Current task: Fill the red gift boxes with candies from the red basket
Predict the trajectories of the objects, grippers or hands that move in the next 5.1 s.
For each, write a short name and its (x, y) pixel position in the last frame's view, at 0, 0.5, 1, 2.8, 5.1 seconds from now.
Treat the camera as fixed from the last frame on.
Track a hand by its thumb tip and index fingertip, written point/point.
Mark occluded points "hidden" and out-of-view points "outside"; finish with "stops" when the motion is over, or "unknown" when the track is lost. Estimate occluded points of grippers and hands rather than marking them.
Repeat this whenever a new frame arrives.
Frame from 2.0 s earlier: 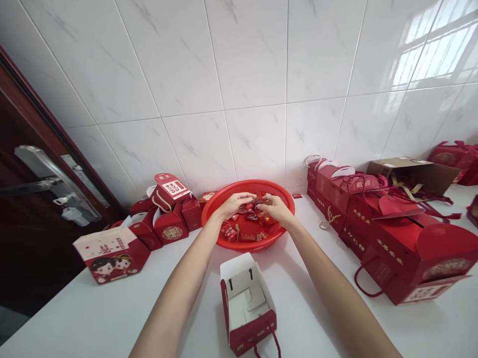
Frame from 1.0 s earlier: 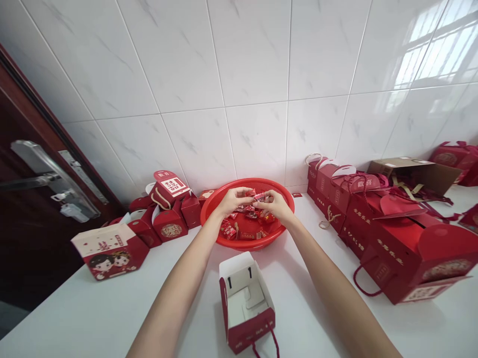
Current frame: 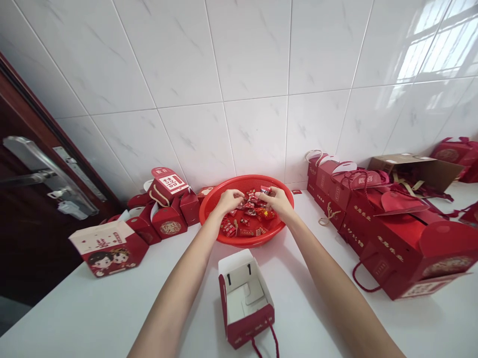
left hand: (245, 202)/(247, 200) (250, 240)/(254, 236) (258, 206)/(251, 208) (246, 214)/(258, 205) unknown
right hand: (254, 193)/(263, 196) (252, 196)/(259, 194) (258, 192)/(265, 194) (263, 189)/(265, 192) (263, 186)/(264, 188)

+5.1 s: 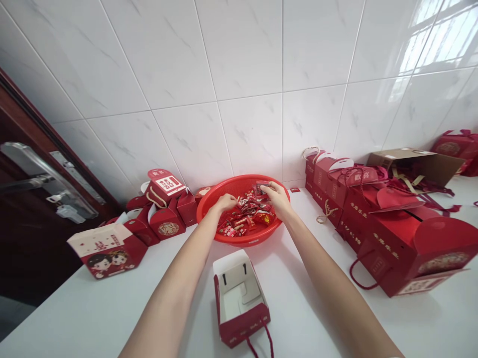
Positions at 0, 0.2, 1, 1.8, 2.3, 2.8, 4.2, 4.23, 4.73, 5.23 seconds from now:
dark red candy packet with pink edge: (262, 187) (262, 187) (260, 188) (248, 182) (233, 191) (216, 215) (233, 310) stops
orange-red snack packet with black lettering: hidden hidden hidden (232, 194) (211, 208) (202, 233) (186, 205) (186, 206) (213, 211) (243, 209)
small red candy packet: hidden hidden hidden hidden hidden hidden (229, 262) (230, 262) (230, 295) (230, 295)
right hand: (258, 185)/(260, 187) (258, 186)/(260, 188) (257, 187)/(258, 189) (249, 178)/(248, 178) (239, 188)/(239, 186) (222, 211)/(223, 211) (224, 262)/(231, 270) (224, 262)/(231, 271) (228, 229)/(233, 226) (248, 212)/(253, 211)

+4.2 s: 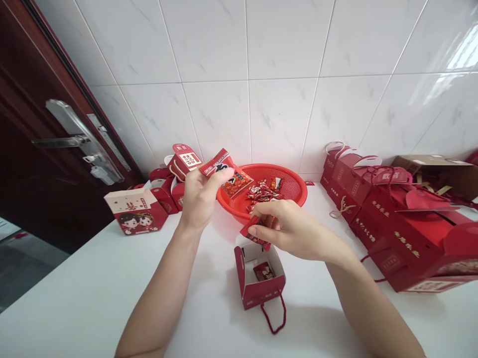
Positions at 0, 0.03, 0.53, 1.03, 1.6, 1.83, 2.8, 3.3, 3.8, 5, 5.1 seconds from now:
small red gift box with cord handles: (260, 275) (260, 275) (260, 275) (259, 271) (260, 257) (260, 262) (253, 267) (250, 270) (260, 276) (263, 280) (263, 279)
orange-red snack packet with black lettering: (227, 174) (227, 174) (248, 184) (275, 187) (285, 183) (280, 190) (248, 235) (247, 262) hidden hidden hidden
small red candy packet: (256, 233) (256, 233) (255, 260) (255, 260) (255, 260) (255, 260) hidden hidden hidden hidden hidden
left hand: (231, 168)/(224, 178) (231, 169)/(226, 179) (260, 184)/(257, 191) (250, 249)/(231, 234) (254, 229)/(244, 223) (254, 229)/(244, 225) unknown
right hand: (253, 231)/(260, 238) (253, 231)/(260, 239) (260, 202)/(262, 202) (279, 190)/(283, 190) (290, 180)/(291, 181) (282, 187)/(284, 188) (256, 231)/(256, 232) (260, 240)/(262, 239) (272, 257)/(277, 242) (284, 305)/(293, 307) (288, 304)/(297, 308)

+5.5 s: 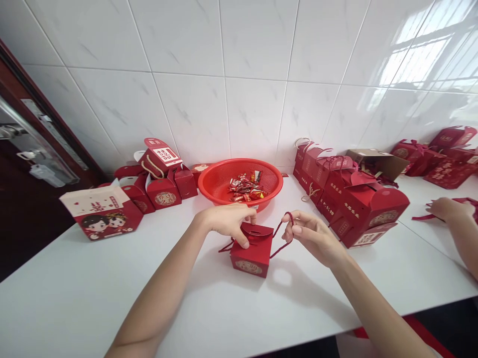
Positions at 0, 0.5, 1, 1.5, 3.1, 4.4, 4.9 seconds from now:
small red gift box with cord handles: (252, 251) (260, 248) (261, 243) (279, 224) hidden hidden hidden
left hand: (247, 249)/(251, 229) (251, 229)/(253, 230) (251, 216)/(257, 200) (258, 189)/(270, 173) (258, 186)/(258, 180) (243, 177)/(237, 175) (244, 181)/(244, 179)
right hand: (291, 228)/(284, 223) (277, 225)/(274, 214) (282, 213)/(280, 204) (274, 208)/(279, 197) unknown

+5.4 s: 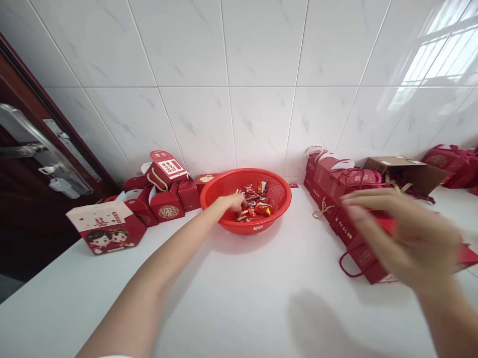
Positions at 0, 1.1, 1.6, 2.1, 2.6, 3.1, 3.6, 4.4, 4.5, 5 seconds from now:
pinkish-red candy packet with white lettering: hidden hidden hidden hidden hidden hidden hidden (250, 183) (250, 183) (244, 175)
left hand: (239, 216)/(245, 212) (241, 185)/(243, 184) (234, 181)/(235, 182) (240, 198)/(240, 196) (234, 200)/(234, 197) (251, 200)/(246, 193) (244, 197)/(248, 186) (239, 177)/(244, 182) (245, 178)/(246, 184) (240, 173)/(242, 176)
right hand: (353, 215)/(355, 210) (246, 180)/(248, 186) (250, 178)/(253, 184) (257, 181)/(260, 186) (264, 179)/(266, 184) (255, 186)/(261, 192) (255, 190)/(257, 188) (266, 189)/(267, 181) (266, 190)/(267, 181) (267, 196)/(263, 181)

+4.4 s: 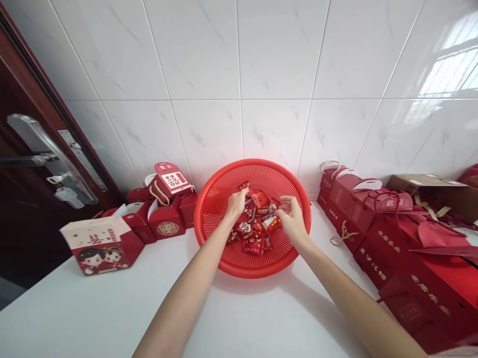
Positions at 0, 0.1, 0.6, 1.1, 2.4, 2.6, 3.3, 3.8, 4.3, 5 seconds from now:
round red plastic basket: (252, 218) (252, 218) (255, 210) (259, 207) (261, 209) (262, 219) stops
pinkish-red candy packet with white lettering: (258, 199) (258, 199) (253, 191) (243, 186) (255, 207) (258, 202) (279, 189) (278, 195) (271, 215) (268, 204)
red and white candy packet: hidden hidden hidden hidden hidden hidden hidden (259, 231) (256, 214) (250, 197)
left hand: (247, 192)/(252, 198) (254, 194)/(255, 201) (249, 189)/(250, 192) (242, 184)/(241, 184) (256, 203)/(257, 204) (255, 201)/(258, 200) (274, 251)/(273, 249) (258, 243)/(265, 237) (257, 217)/(257, 207) (247, 198)/(247, 184)
right hand: (278, 210)/(279, 200) (278, 211)/(279, 200) (278, 216)/(274, 199) (271, 222)/(270, 201) (262, 213)/(260, 207) (262, 213)/(260, 209) (284, 196)/(285, 198) (281, 201)/(282, 203) (272, 218)/(275, 218) (268, 207)/(260, 210)

